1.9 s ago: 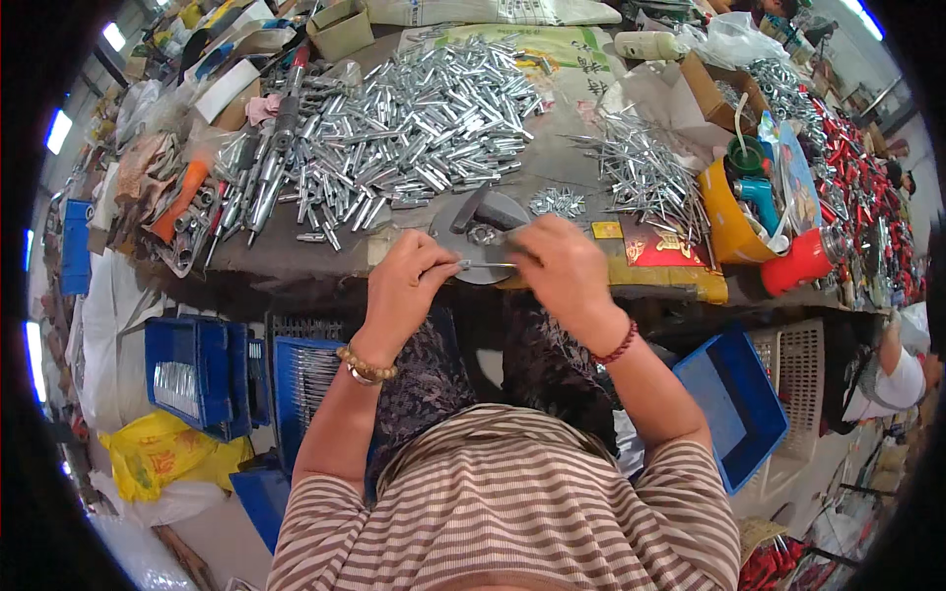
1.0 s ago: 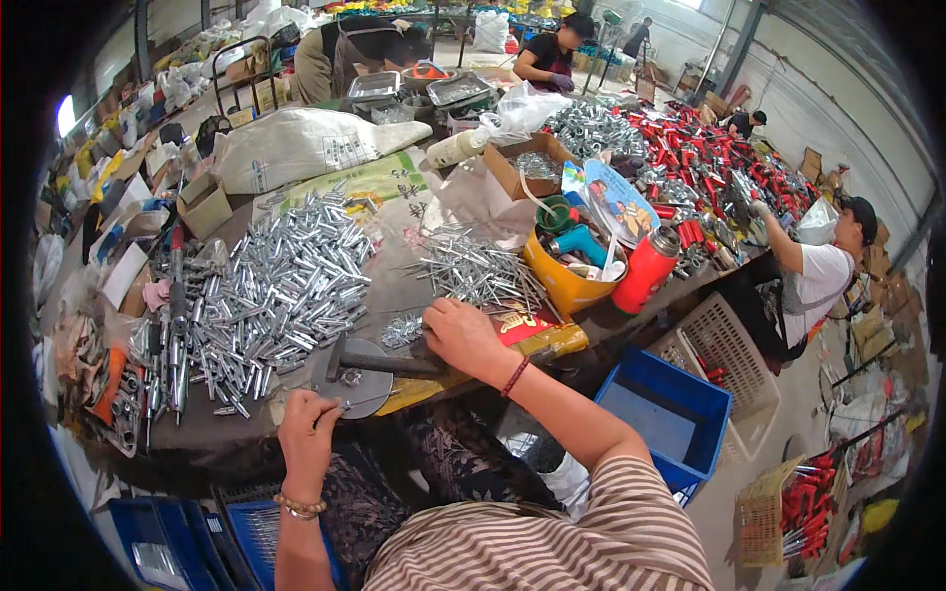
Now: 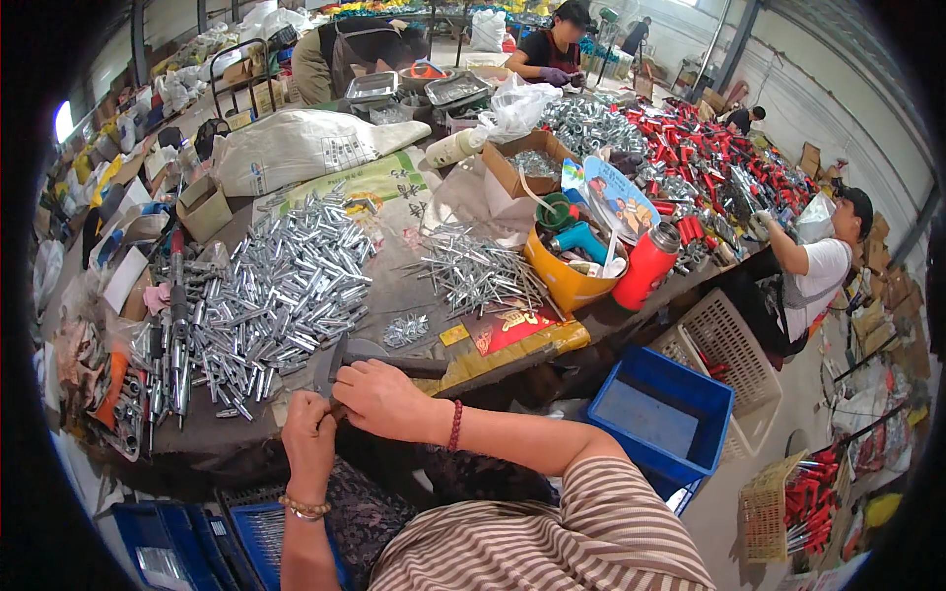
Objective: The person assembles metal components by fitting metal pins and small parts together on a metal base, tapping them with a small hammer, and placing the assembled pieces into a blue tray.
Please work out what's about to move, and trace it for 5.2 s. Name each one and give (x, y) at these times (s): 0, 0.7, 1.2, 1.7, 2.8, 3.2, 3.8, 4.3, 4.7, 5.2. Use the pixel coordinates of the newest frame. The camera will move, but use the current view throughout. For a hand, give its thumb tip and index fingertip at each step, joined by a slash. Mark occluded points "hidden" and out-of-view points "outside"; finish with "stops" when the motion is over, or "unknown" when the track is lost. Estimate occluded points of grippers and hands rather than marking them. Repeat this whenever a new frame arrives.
small hammer: (384, 359) (384, 359) (364, 366) (389, 370) (384, 393) (400, 362) (385, 381) (384, 372) (406, 317) (393, 322)
metal socket with thin rod: (334, 409) (334, 408) (342, 413) (359, 401) (364, 391) (363, 397) (363, 400) (362, 397) (355, 359) (351, 352)
left hand: (330, 415)/(328, 409) (329, 414)/(331, 406) (334, 418)/(331, 415) (346, 409)/(343, 400) (344, 409)/(341, 398) (349, 410)/(345, 401) (353, 412)/(346, 405) (349, 410)/(344, 404) (345, 371)/(338, 367) (343, 365)/(335, 363)
right hand: (351, 412)/(348, 400) (354, 407)/(349, 402) (395, 376)/(390, 370) (423, 392)/(404, 375) (422, 411)/(402, 399) (431, 397)/(412, 384) (433, 398)/(407, 388) (428, 400)/(398, 376) (424, 377)/(413, 329) (417, 363)/(405, 335)

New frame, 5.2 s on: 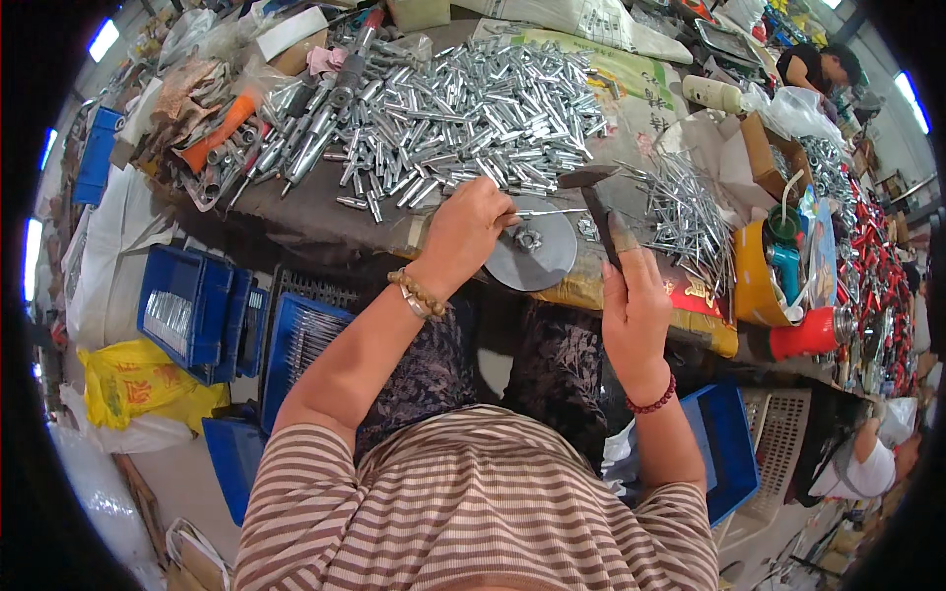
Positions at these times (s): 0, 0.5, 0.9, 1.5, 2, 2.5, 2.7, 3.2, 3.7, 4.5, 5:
small hammer: (602, 214) (602, 207) (600, 190) (557, 233) stops
metal socket with thin rod: (531, 213) (530, 215) (531, 210) (505, 262) (497, 272) (511, 283) (491, 285) (336, 346) (305, 367) hidden hidden
cylindrical metal socket: hidden hidden hidden hidden hidden hidden hidden hidden hidden (355, 206) (457, 242)
left hand: (513, 220)/(506, 213) (505, 223)/(504, 215) (507, 214)/(504, 212) (481, 259)/(477, 252) (473, 260)/(481, 247) (491, 279)/(481, 244) (489, 295)/(471, 256) (335, 344)/(314, 337) (312, 366)/(296, 366) (357, 216)/(346, 203) (457, 250)/(451, 239)
right hand: (605, 270)/(613, 236) (607, 269)/(608, 238) (606, 251)/(609, 211) (568, 256)/(567, 233) (522, 300)/(533, 290) (516, 331)/(513, 328) (498, 338)/(498, 334) (568, 276)/(561, 258) (575, 270)/(569, 256) (564, 313)/(561, 310) (660, 261)/(662, 256)

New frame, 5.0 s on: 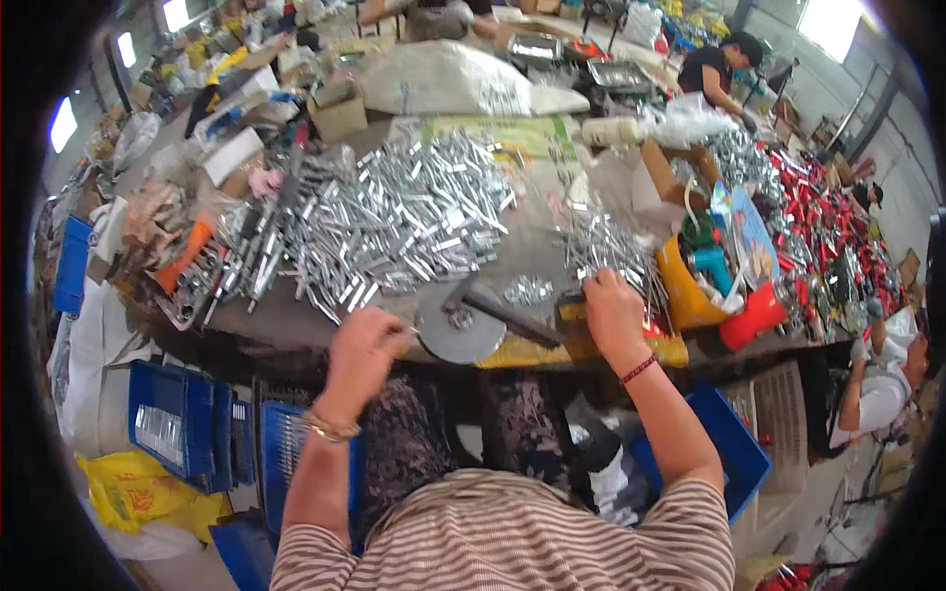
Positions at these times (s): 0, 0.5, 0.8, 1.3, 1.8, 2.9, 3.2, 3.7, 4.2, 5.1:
cylindrical metal socket: (402, 332) (438, 332) (444, 340) (448, 342) (452, 340) (445, 343) (438, 345) (440, 342) (421, 339) hidden
thin metal rod: hidden (553, 297) (504, 335) (476, 345) (478, 341) (480, 344) (466, 347) (476, 343) hidden hidden
left hand: (404, 339)/(397, 331) (440, 341)/(432, 333) (440, 345)/(434, 335) (441, 346)/(437, 336) (440, 345)/(438, 335) (434, 346)/(435, 338) (432, 349)/(430, 343) (429, 348)/(427, 341) (412, 349)/(422, 340) (410, 350)/(418, 341)
right hand: (592, 302)/(591, 297) (541, 315)/(546, 303) (502, 341)/(502, 330) (494, 347)/(489, 335) (498, 345)/(497, 340) (565, 291)/(565, 282) (555, 283)/(545, 274) (522, 302)/(523, 292) (447, 342)/(433, 321) (443, 344)/(433, 326)

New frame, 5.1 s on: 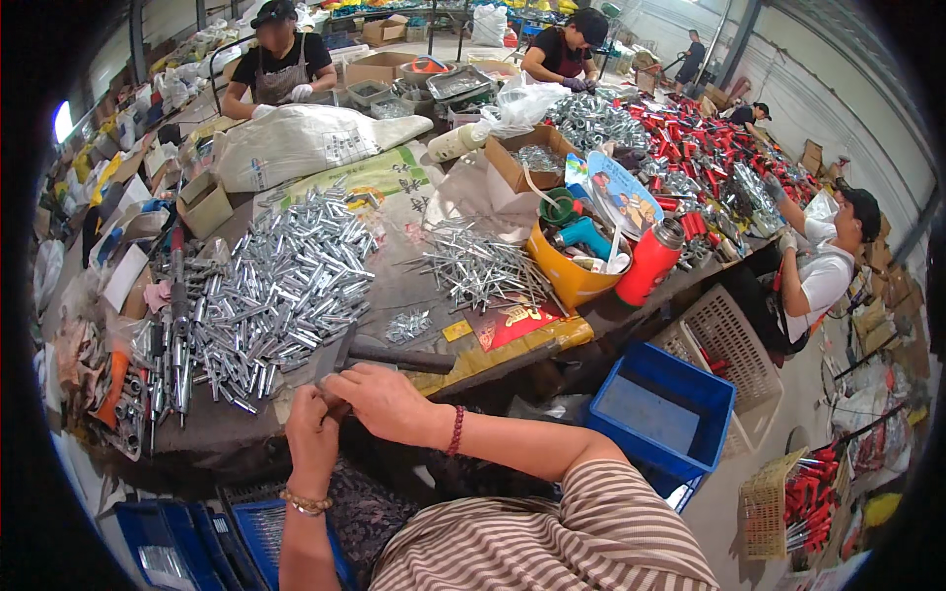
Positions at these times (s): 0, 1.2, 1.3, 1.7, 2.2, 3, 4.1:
small hammer: (387, 355) (387, 355) (387, 355) (365, 351) (388, 366) (385, 382) (387, 357)
thin metal rod: hidden hidden hidden (374, 395) (385, 388) (383, 390) (390, 414)
left hand: (329, 416)/(331, 406) (332, 409)/(334, 398) (332, 408)/(335, 397) (341, 409)/(337, 406) (351, 400)/(346, 393) stops
right hand: (350, 401)/(334, 388) (351, 404)/(328, 386) (351, 404)/(327, 386) (392, 370)/(377, 350) (415, 387)/(405, 365) (421, 397)/(404, 384) (410, 428)/(407, 411)

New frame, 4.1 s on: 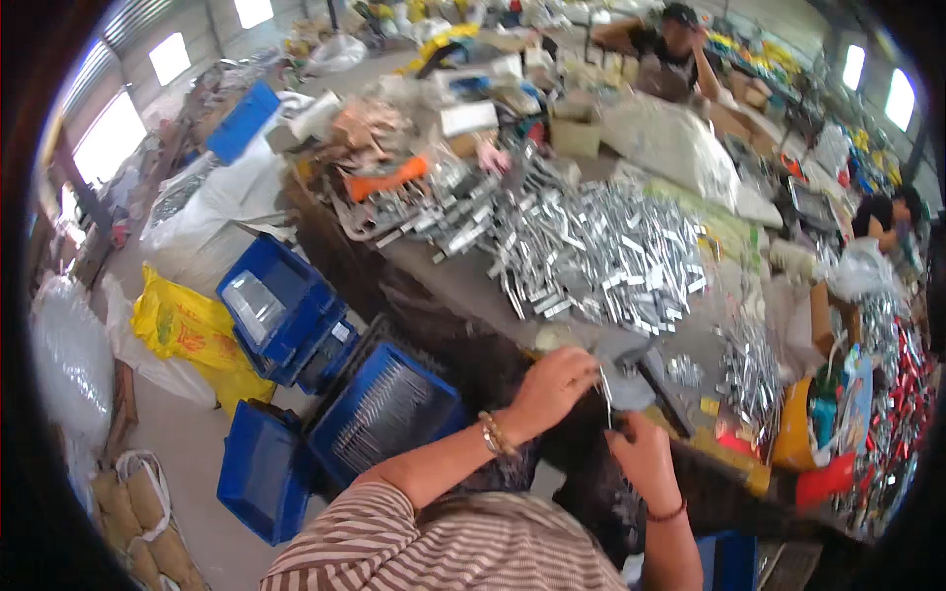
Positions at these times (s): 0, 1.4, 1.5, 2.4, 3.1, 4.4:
cylindrical metal socket: (603, 383) (361, 420) (361, 418) hidden hidden hidden
thin metal rod: (609, 412) (378, 434) (379, 433) hidden hidden hidden
cylindrical metal socket: hidden hidden hidden (499, 298) (496, 292) (598, 381)
thin metal rod: hidden hidden hidden hidden (713, 369) (618, 389)
left hand: (594, 379)/(595, 365) (372, 421)/(358, 414) (368, 417)/(355, 411) (511, 316)/(498, 289) (492, 305)/(496, 283) (586, 382)/(590, 371)
right hand: (610, 434)/(618, 421) (654, 392)/(651, 379) (654, 391)/(651, 379) (626, 422)/(623, 411) (712, 394)/(715, 388) (627, 399)/(633, 395)

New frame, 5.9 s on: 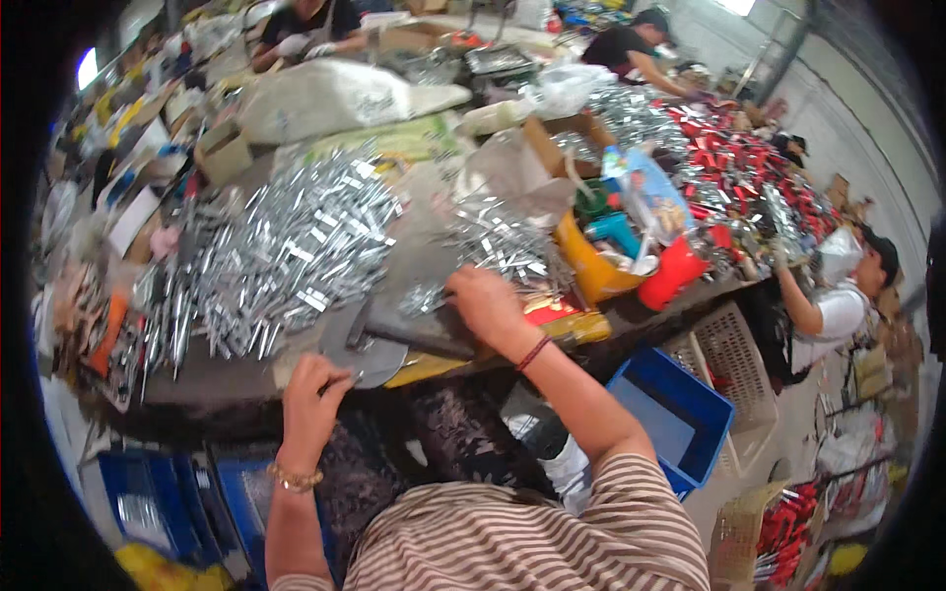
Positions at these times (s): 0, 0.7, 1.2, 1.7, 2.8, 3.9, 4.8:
small hammer: (404, 337) (404, 337) (404, 337) (404, 337) (384, 355) (392, 336) (395, 324)
cylindrical metal socket: (355, 375) (335, 378) (353, 365) (363, 369) stops
left hand: (348, 385)/(343, 378) (338, 382)/(337, 376) (350, 378)/(345, 373) (356, 378)/(350, 370) (358, 378)/(353, 369) (354, 377)/(355, 362) (354, 379)/(364, 361)
right hand: (453, 301)/(455, 292) (364, 374)/(361, 365) (378, 366)/(374, 363) (378, 362)/(376, 355) (437, 363)/(409, 349) (432, 357)/(408, 335) (417, 359)/(413, 351)

